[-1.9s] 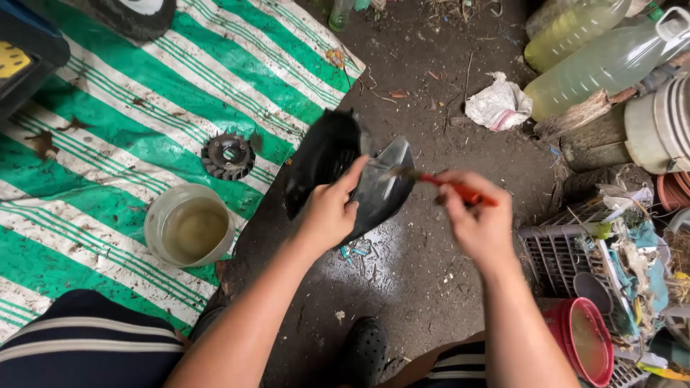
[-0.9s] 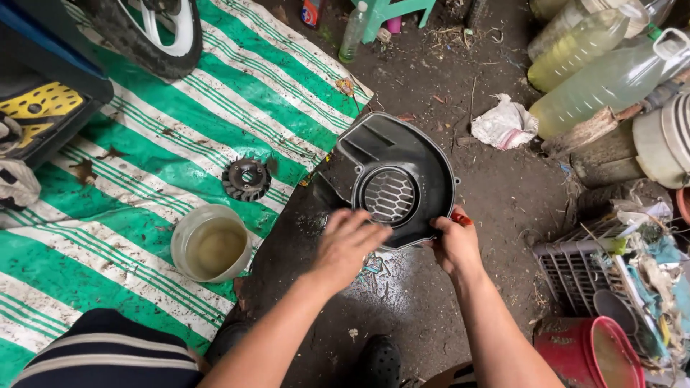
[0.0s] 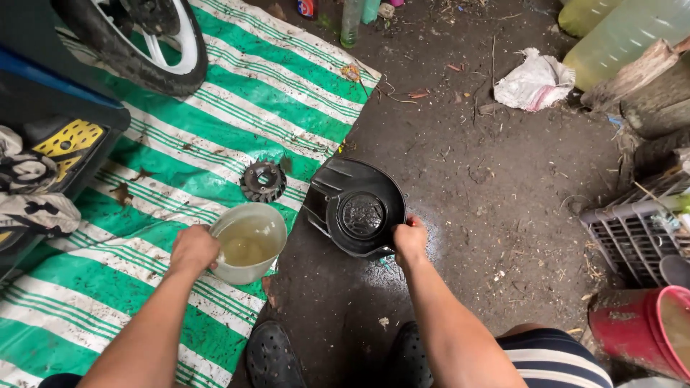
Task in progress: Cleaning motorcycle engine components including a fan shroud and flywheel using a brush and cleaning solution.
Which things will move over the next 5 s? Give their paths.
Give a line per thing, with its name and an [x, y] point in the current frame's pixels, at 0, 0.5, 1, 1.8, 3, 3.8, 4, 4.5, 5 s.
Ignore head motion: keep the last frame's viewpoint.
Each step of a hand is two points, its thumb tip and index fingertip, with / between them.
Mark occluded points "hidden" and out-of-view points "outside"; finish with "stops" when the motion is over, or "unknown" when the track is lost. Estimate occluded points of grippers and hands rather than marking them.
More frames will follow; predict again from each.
black plastic fan shroud: [356, 209] [359, 194] [358, 230] [397, 189] [360, 211] [364, 202] [365, 200] [388, 189] [373, 189]
thin orange-handled paintbrush: [410, 222] hidden hidden hidden hidden hidden hidden [421, 208] [424, 195]
translucent plastic water dipper: [248, 242] [309, 228] [343, 210] [336, 202] [305, 179] [309, 190] [317, 207] [244, 219] [193, 264]
left hand: [214, 240]/[215, 237] [273, 196]/[272, 198] [316, 163]/[312, 165] [300, 168]/[302, 172] [270, 140]/[271, 142] [274, 142]/[275, 148] [289, 157]/[291, 162] [203, 229]/[203, 237] [170, 287]/[161, 276]
right hand: [392, 229]/[396, 216] [374, 222]/[379, 216] [372, 235]/[377, 230] [407, 226]/[418, 220] [395, 242]/[384, 242] [389, 238]/[380, 237] [381, 229]/[372, 231] [402, 211]/[416, 206] [413, 203]/[418, 197]

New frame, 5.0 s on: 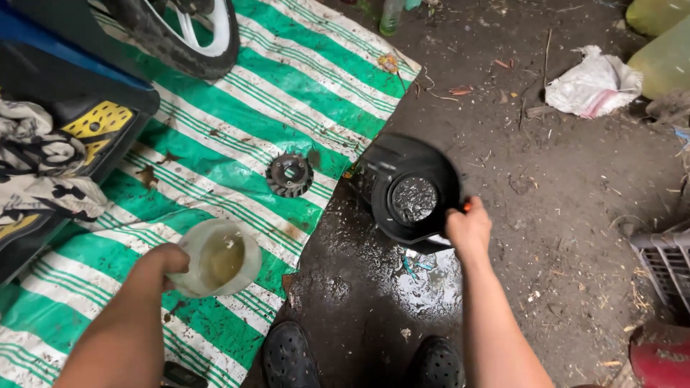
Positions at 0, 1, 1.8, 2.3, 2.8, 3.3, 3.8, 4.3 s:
black plastic fan shroud: [410, 194] [557, 243] [599, 263] [536, 252] [445, 186] [276, 126] [264, 148] [264, 148]
thin orange-handled paintbrush: [467, 206] [688, 248] outside [618, 264] [497, 207] [295, 139] hidden hidden
round finned flywheel fan: [289, 175] [358, 204] [456, 265] [439, 280] [400, 300] [398, 286] [396, 271] [386, 241]
left hand: [191, 278]/[183, 264] [360, 215]/[359, 193] [447, 295]/[443, 247] [391, 288]/[420, 290] [383, 327]/[401, 301] [398, 301]/[406, 285] [392, 303]/[396, 270] [278, 240]/[292, 264]
right hand: [453, 214]/[458, 207] [655, 279]/[665, 237] outside [596, 276]/[596, 256] [473, 217]/[488, 205] [290, 130]/[281, 152] [414, 228]/[420, 233] [402, 248]/[411, 224]

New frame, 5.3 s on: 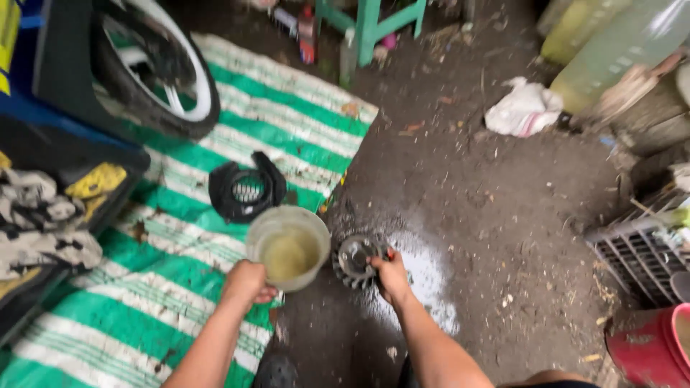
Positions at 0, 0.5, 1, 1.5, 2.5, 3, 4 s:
thin orange-handled paintbrush: hidden hidden hidden [422, 253] hidden hidden [438, 250]
translucent plastic water dipper: [287, 247] [351, 234] [363, 236] [361, 231] [344, 247] [276, 250] [235, 271]
round finned flywheel fan: [359, 260] [386, 249] [384, 264] [392, 266] [397, 256] [397, 248] [374, 246]
left hand: [263, 269]/[264, 270] [316, 227]/[316, 237] [336, 216]/[330, 215] [340, 206]/[335, 210] [318, 230]/[314, 231] [252, 270]/[254, 270] [362, 251]/[337, 241]
right hand: [363, 256]/[378, 250] [392, 246]/[405, 243] [387, 237]/[404, 244] [395, 249]/[404, 245] [389, 254]/[412, 245] [415, 250]/[414, 243] [415, 247]/[433, 255]

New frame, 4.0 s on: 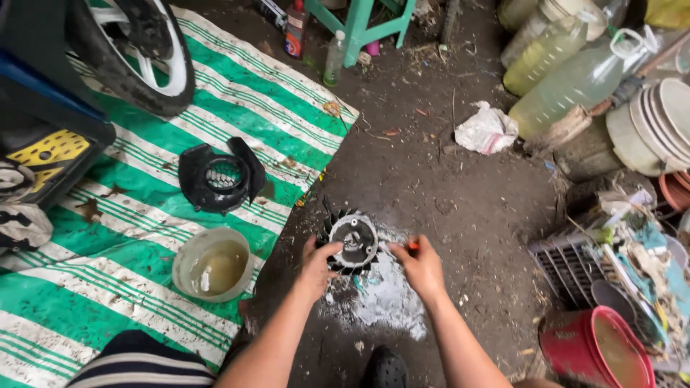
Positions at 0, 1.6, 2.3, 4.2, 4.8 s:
thin orange-handled paintbrush: [412, 247] hidden [400, 232] outside outside
round finned flywheel fan: [351, 240] [349, 240] [353, 228] [332, 91] outside
left hand: [341, 244]/[313, 234] [339, 220]/[340, 228] [328, 197]/[333, 204] [305, 80]/[299, 73] outside

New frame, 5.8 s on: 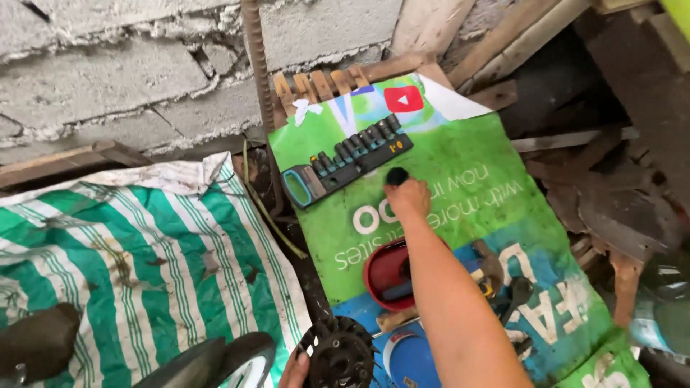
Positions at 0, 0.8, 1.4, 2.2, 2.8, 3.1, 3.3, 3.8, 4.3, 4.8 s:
round finned flywheel fan: [339, 355] outside outside outside outside outside outside outside outside outside
stubby red brush with black bristles: [396, 181] outside outside outside outside outside outside outside outside outside
left hand: [305, 339]/[317, 321] outside outside outside outside outside outside outside outside outside
right hand: [387, 187]/[407, 187] outside outside outside outside outside outside outside outside outside

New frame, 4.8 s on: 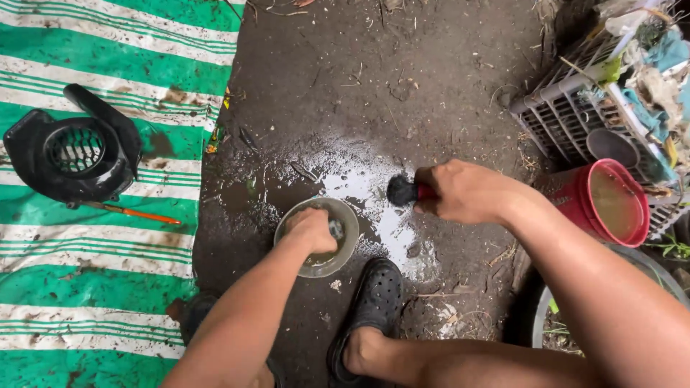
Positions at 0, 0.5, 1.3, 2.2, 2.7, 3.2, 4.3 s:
round finned flywheel fan: [329, 232] [324, 239] [315, 227] [301, 236] [294, 245] [298, 241] [304, 234]
stubby red brush with black bristles: [408, 191] [397, 176] [379, 184] hidden hidden [328, 243] [323, 234]
left hand: [330, 244]/[325, 223] [335, 225]/[311, 231] [325, 247]/[325, 250] [314, 216]/[304, 197] [294, 205]/[284, 202] [279, 208]/[272, 199] [289, 199]/[289, 196]
right hand: [424, 211]/[439, 213] [408, 191]/[414, 195] [392, 199]/[400, 205] [341, 251]/[346, 259] [315, 245]/[323, 241] [325, 259]/[326, 242] [305, 236]/[315, 228]

